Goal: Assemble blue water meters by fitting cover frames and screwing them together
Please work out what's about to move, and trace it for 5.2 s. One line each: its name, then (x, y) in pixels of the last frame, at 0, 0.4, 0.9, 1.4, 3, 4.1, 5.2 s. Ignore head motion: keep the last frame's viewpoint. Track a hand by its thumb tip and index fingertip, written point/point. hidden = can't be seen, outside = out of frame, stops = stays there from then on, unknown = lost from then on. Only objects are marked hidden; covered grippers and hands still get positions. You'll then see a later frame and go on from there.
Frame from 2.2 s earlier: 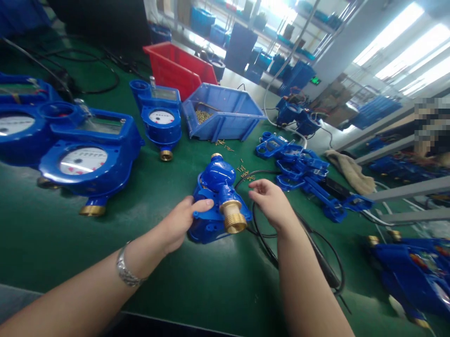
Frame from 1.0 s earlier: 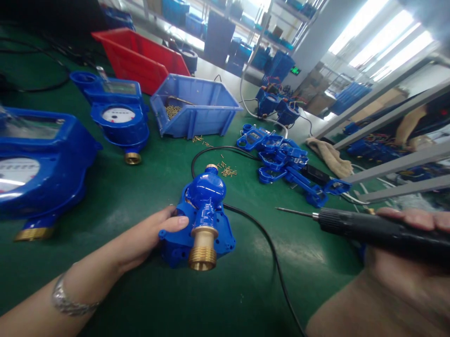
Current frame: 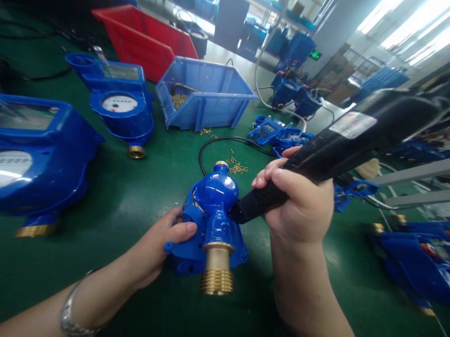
blue water meter with brass fittings: (211, 227) (212, 225) (212, 235) (210, 238) (183, 269) (199, 249) (197, 244)
black electric screwdriver: (330, 154) (313, 158) hidden hidden hidden hidden hidden
left hand: (201, 222)/(206, 209) (203, 223)/(205, 207) (202, 229)/(208, 215) (203, 231)/(215, 218) (202, 239)/(211, 223) (202, 233)/(211, 216) (199, 215)/(203, 212)
right hand: (272, 172)/(289, 154) (271, 174)/(287, 157) (351, 187)/(379, 143) (343, 248)/(375, 213) outside/(232, 273) unknown

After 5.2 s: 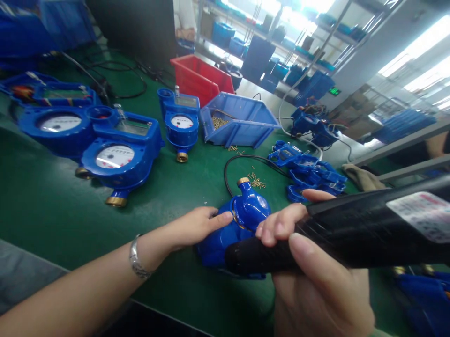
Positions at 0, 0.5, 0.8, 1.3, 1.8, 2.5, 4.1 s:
blue water meter with brass fittings: (236, 229) (244, 221) (244, 221) (244, 221) (242, 232) (244, 238) (249, 242)
small brass screw: hidden hidden hidden (236, 202) (238, 224) hidden hidden
left hand: (233, 212)/(229, 213) (251, 175)/(249, 171) (252, 174)/(251, 170) (239, 195)/(235, 200) (232, 223)/(234, 226) (237, 228)/(227, 215) (236, 242)/(224, 228)
right hand: (298, 231)/(317, 193) (315, 245)/(318, 201) unknown

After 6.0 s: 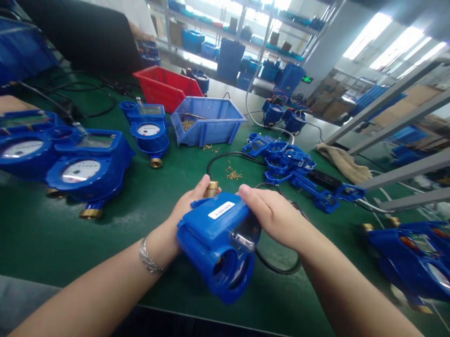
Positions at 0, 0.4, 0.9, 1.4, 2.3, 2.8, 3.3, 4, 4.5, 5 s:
blue water meter with brass fittings: (219, 239) (218, 232) (215, 231) (220, 227) (219, 232) (218, 233) (214, 235) (214, 242) (214, 234) (219, 229)
right hand: (237, 185)/(236, 211) (234, 239)/(223, 184) (223, 226)/(230, 188) (230, 220)/(238, 187) (188, 295)/(222, 230) (201, 253)/(224, 228) (208, 248)/(220, 225) (351, 264)/(335, 251) (199, 260)/(219, 228) (238, 234)/(252, 202)

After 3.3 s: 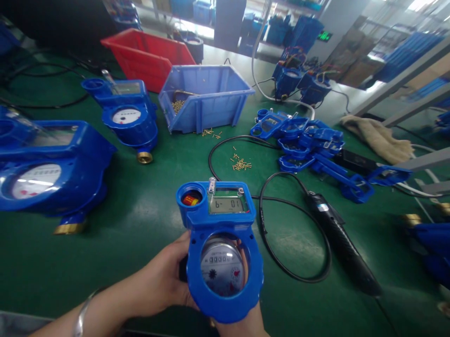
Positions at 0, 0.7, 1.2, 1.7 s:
left hand: (213, 298)/(226, 244) (218, 278)/(215, 253) (215, 299)/(213, 251) (205, 222)/(221, 214)
right hand: (214, 265)/(227, 231) (415, 286)/(388, 266) (204, 283)/(227, 238) (255, 275)/(271, 207)

